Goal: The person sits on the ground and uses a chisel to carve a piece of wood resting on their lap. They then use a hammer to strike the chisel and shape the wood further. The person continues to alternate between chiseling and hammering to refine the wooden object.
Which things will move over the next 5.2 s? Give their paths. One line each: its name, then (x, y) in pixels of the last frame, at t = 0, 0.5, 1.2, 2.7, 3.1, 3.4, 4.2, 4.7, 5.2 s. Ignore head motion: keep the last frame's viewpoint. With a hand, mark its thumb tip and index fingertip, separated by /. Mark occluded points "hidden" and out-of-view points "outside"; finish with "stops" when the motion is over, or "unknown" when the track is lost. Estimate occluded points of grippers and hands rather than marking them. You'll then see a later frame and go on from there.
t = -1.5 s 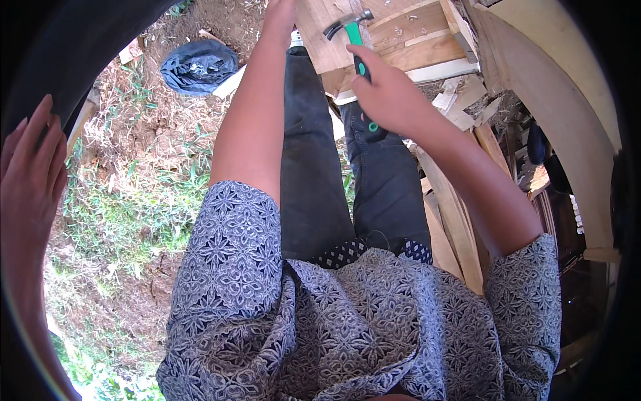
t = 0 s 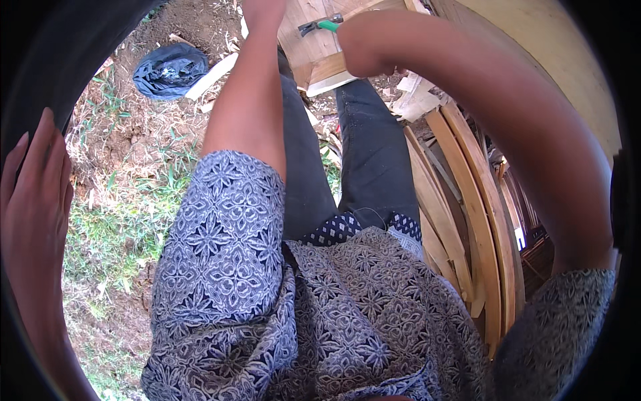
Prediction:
green-handled claw hammer: (330, 26) (334, 31) (325, 30) (316, 33) (321, 39) (323, 45) (323, 54) (336, 37) (324, 18)
small piece of joined wooden boards: (306, 32) (309, 13) (286, 16) (296, 15) (284, 18) (281, 17) (290, 18) outside outside
left hand: outside (265, 1)/(289, 21) (248, 5)/(266, 22) (263, 24)/(280, 38) (254, 30)/(270, 43) (254, 27)/(270, 42) (282, 73)/(281, 67) (253, 136)/(254, 128) (284, 154)/(282, 139)
right hand: (368, 63)/(368, 56) (365, 57)/(363, 52) (343, 66)/(344, 62) (343, 56)/(350, 54) (332, 78)/(334, 74) (336, 88)/(338, 84) (320, 63)/(321, 71) (324, 54)/(326, 62) (283, 30)/(286, 33)

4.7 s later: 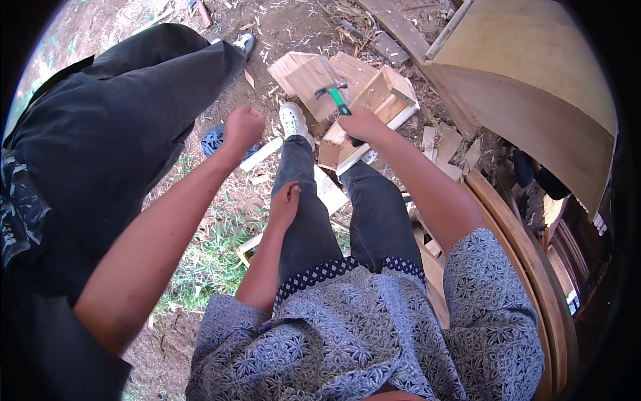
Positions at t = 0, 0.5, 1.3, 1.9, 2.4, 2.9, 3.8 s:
green-handled claw hammer: (340, 103) (334, 95) (319, 87) (256, 59) outside hidden hidden
small piece of joined wooden boards: (312, 83) (311, 72) (357, 83) (372, 97) (374, 84) stops
left hand: (296, 187)/(298, 184) (318, 194)/(317, 186) (292, 83)/(271, 65) (252, 30)/(234, 15) (255, 13)/outside (279, 89)/(270, 72) (275, 180)/(274, 170)
right hand: (340, 120)/(342, 127) (315, 107)/(317, 110) (282, 81)/(307, 87) (382, 128)/(368, 128) (408, 118)/(400, 117) (434, 113)/(425, 112) (412, 205)/(410, 197)

